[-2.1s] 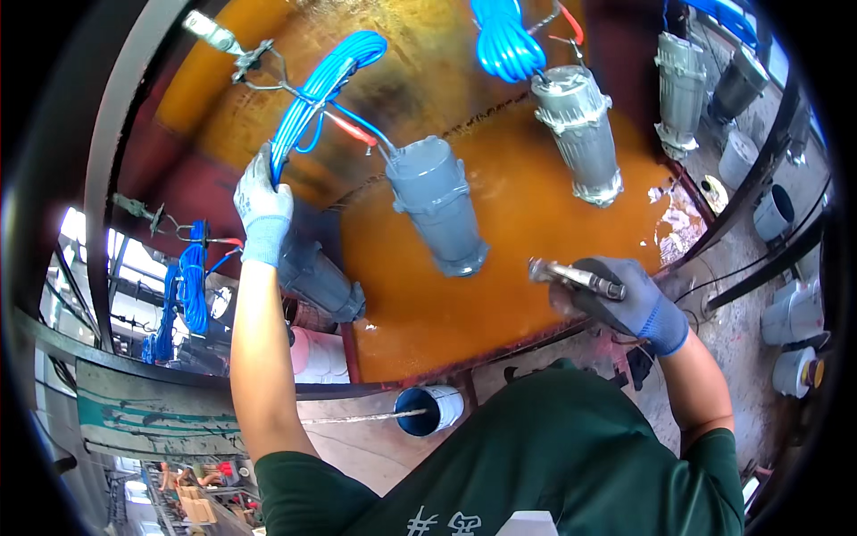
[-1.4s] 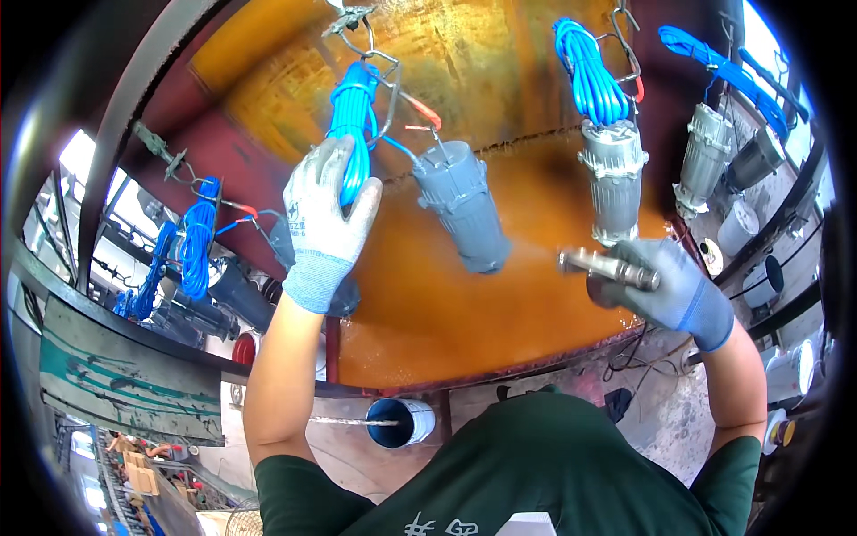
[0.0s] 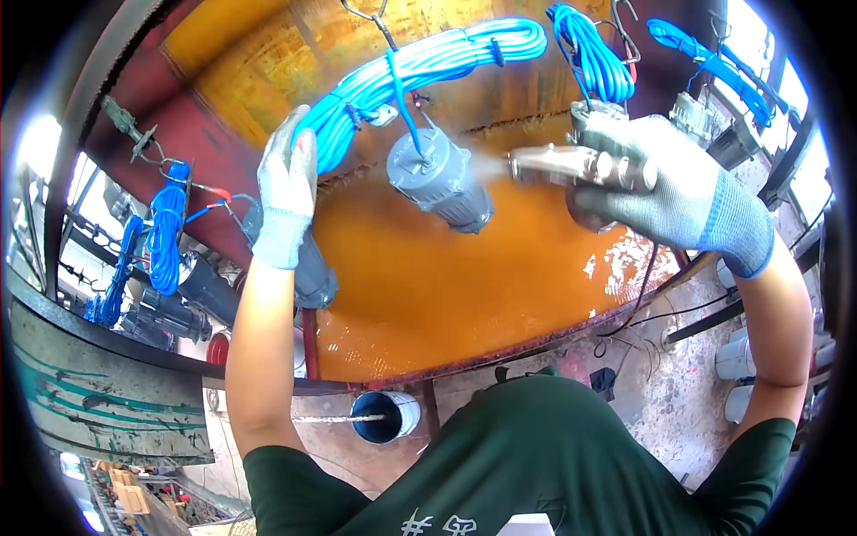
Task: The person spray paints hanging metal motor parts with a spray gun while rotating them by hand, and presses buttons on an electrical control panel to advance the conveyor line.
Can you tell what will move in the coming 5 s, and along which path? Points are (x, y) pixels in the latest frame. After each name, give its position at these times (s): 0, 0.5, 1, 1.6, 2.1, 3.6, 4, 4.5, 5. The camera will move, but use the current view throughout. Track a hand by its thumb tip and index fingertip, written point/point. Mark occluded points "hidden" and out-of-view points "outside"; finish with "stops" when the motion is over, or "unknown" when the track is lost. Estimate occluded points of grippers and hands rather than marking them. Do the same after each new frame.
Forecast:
metal paint spray gun: (573, 167) (564, 221) (578, 138) (586, 264) (590, 280) (606, 234) (592, 258) (555, 299) (619, 380)
grey motor with coiled blue cable: (439, 181) (429, 183) (423, 189) (460, 184) (448, 197) (462, 194) (421, 212) stops
left hand: (306, 133)/(302, 112) (339, 128)/(333, 115) (301, 138)/(303, 124) (314, 133)/(314, 121) (234, 150)/(231, 139) (219, 178)/(207, 165) (346, 346)/(352, 346) (439, 480)/(438, 482) (440, 456)/(441, 454)
right hand: (584, 202)/(592, 178) (589, 244)/(590, 213) (585, 175)/(584, 158) (586, 282)/(583, 274) (584, 295)/(583, 287) (613, 265)/(612, 249) (591, 270)/(595, 267) (560, 312)/(562, 307) (611, 386)/(611, 375)

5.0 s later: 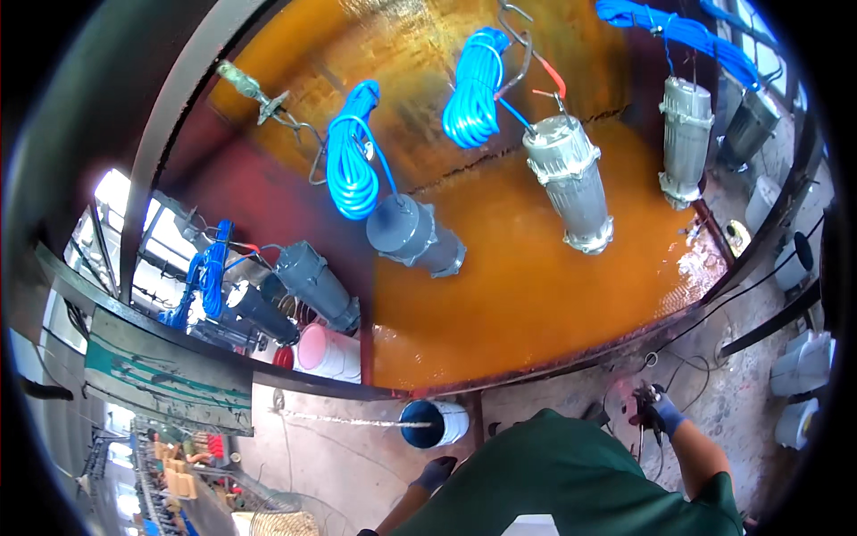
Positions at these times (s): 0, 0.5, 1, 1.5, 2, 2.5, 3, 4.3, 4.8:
metal paint spray gun: (643, 405) (633, 475) (629, 473) (627, 428) (675, 334) (671, 311) (682, 286) (661, 264) (658, 269)
grey motor with coiled blue cable: (570, 181) (570, 181) (570, 181) (570, 181) (570, 181) (587, 183) (568, 178) (582, 171) (601, 170)
left hand: (454, 462)/(457, 461) (449, 472)/(450, 469) (446, 465)/(446, 464) (439, 462)/(440, 459) (474, 327)/(471, 302) (495, 163)/(482, 116) (455, 144)/(435, 104) (485, 139)/(474, 103) (542, 127)/(507, 73)
right hand: (633, 410)/(635, 398) (626, 486)/(632, 483) (620, 475)/(626, 471) (615, 444)/(624, 435) (667, 345)/(672, 342) (670, 324)/(672, 320) (679, 294)/(679, 298) (657, 277)/(661, 278) (659, 279)/(662, 282)

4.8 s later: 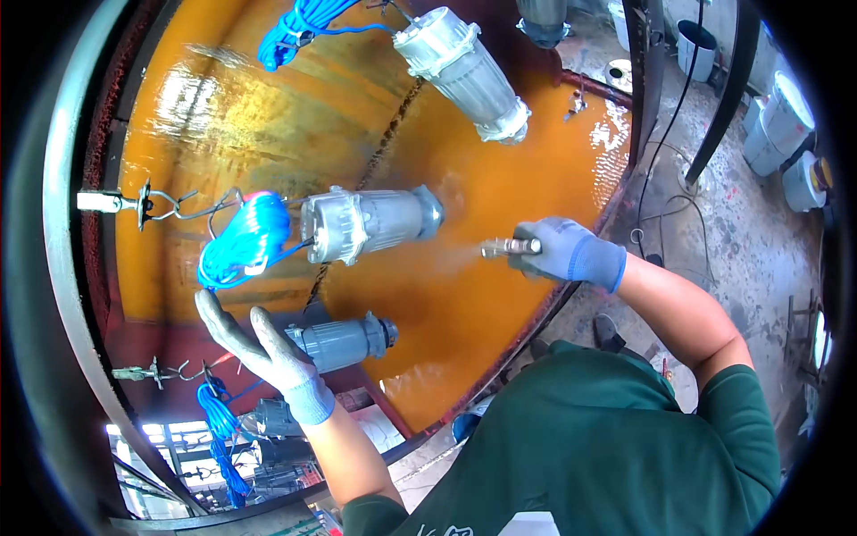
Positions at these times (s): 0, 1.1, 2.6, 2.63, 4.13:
metal paint spray gun: (509, 248) (537, 282) (537, 254) (536, 256) (534, 248)
left hand: (252, 308)/(203, 293) (242, 307)/(233, 304) (244, 297)/(232, 299) (244, 297)/(233, 300) (219, 291)/(215, 291)
right hand: (513, 261)/(526, 253) (542, 295)/(549, 286) (537, 281)/(541, 271) (537, 282)/(540, 272) (536, 270)/(542, 260)

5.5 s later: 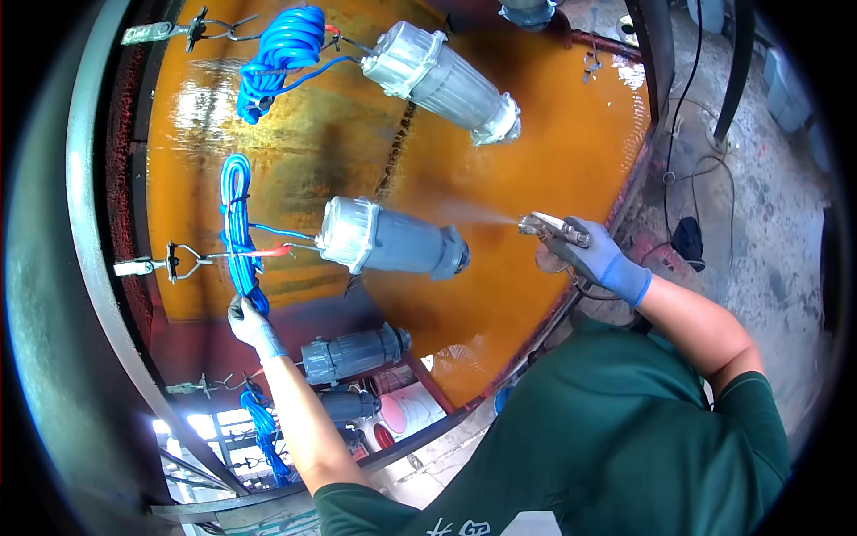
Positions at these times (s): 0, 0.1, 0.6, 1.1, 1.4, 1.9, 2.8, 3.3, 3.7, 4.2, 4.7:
metal paint spray gun: (553, 232) (549, 253) (538, 278) (532, 254) (539, 240) (535, 260) (525, 259) (527, 240) (524, 268) (520, 237) (511, 269)
grey motor with coiled blue cable: (390, 240) (389, 243) (382, 267) (375, 262) (379, 253) (381, 259) (373, 263) (371, 260) (371, 266) (369, 269) (369, 256)
left hand: (244, 298)/(240, 295) (244, 297)/(237, 291) (230, 273)/(206, 264) (247, 200)/(232, 187) (249, 197)/(232, 184) (239, 206)/(231, 202) (232, 269)/(228, 257) (219, 308)/(226, 284) (219, 314)/(223, 289) (209, 333)/(215, 303) (246, 327)/(224, 313)
right hand: (544, 255)/(549, 252) (551, 261)/(554, 259) (545, 290)/(549, 277) (530, 276)/(537, 271) (536, 262)/(544, 260) (536, 278)/(540, 276) (527, 266)/(530, 258) (528, 259)/(535, 256) (529, 270)/(535, 266) (523, 257)/(525, 253) (519, 274)/(522, 265)

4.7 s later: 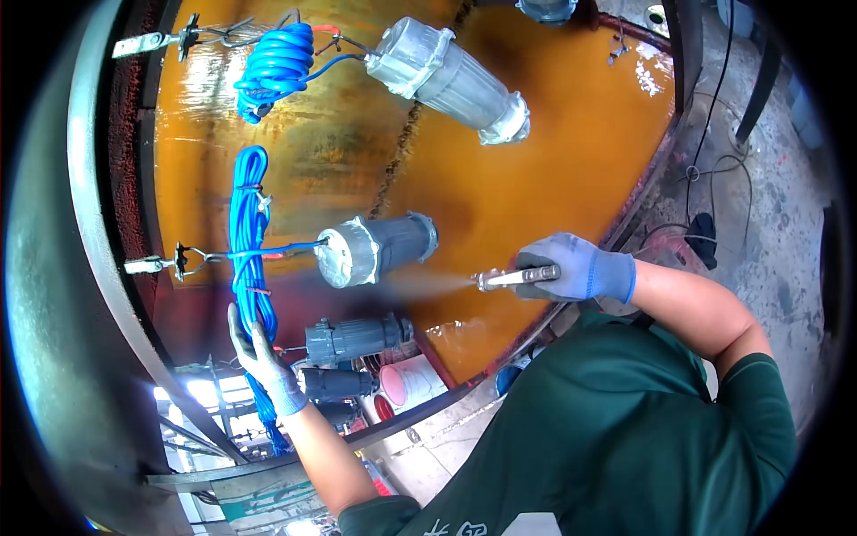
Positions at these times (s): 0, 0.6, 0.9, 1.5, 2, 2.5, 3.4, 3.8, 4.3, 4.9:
metal paint spray gun: (517, 277) (526, 253) (528, 250) (512, 249) (535, 265) (524, 260) (507, 216) (413, 257) (367, 248) (347, 251)
grey motor with coiled blue cable: (375, 248) (375, 248) (373, 251) (374, 246) (378, 242) (374, 255) (334, 263) (308, 296) (329, 294) (335, 298)
left hand: (252, 322)/(230, 306) (251, 333)/(235, 320) (248, 330)/(237, 322) (246, 330)/(237, 324) (244, 328)/(234, 321) (243, 331)/(226, 322) (272, 330)/(262, 319) (275, 340)/(267, 328) (304, 348)/(284, 346) (541, 410)/(545, 411)
right hand: (525, 283)/(529, 274) (530, 273)/(537, 265) (533, 269)/(541, 263) (515, 270)/(520, 254) (541, 277)/(545, 260) (535, 269)/(539, 253) (520, 225)/(530, 209) (420, 272)/(432, 252) (376, 271)/(390, 258) (352, 265)/(343, 242)

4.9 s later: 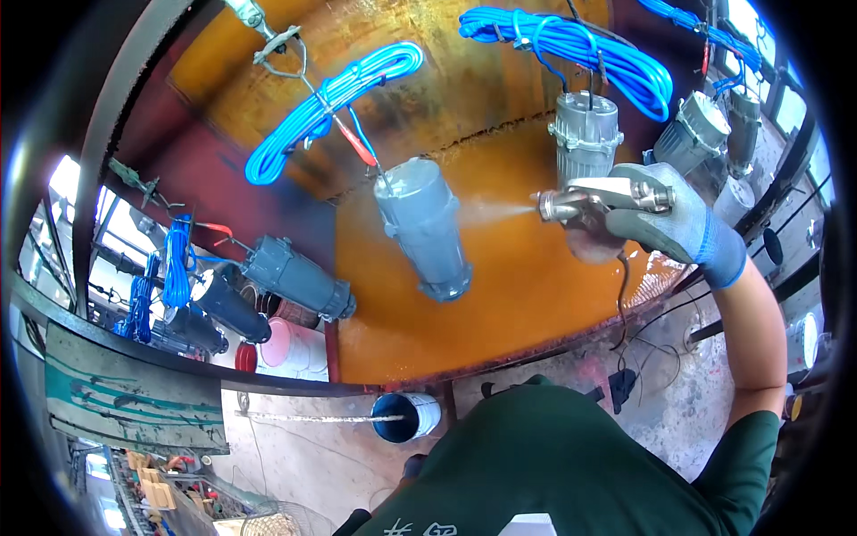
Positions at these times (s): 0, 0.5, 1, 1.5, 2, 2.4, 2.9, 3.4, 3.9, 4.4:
metal paint spray gun: (597, 204) (581, 168) (580, 241) (611, 263) (600, 243) (581, 255) (591, 172) (540, 181) (469, 133) (503, 143)
grey motor with coiled blue cable: (423, 226) (423, 226) (423, 226) (423, 229) (432, 225) (431, 209) (423, 216) (401, 225) (381, 215) (385, 218)
left hand: (425, 451)/(425, 454) (435, 429)/(436, 432) (405, 262)/(407, 244) (428, 62)/(402, 52) (434, 95)/(425, 67) (397, 139)/(409, 100) (354, 178)/(369, 135) (314, 208)/(324, 168) (280, 229)/(287, 197) (243, 229)/(242, 206)
right hand: (609, 219)/(582, 192) (590, 187)/(572, 172) (585, 256)/(567, 238) (609, 281)/(609, 278) (597, 264)/(595, 259) (584, 265)/(583, 260) (594, 206)/(598, 214) (549, 195)/(553, 188) (471, 159)/(491, 159) (508, 171)/(516, 167)

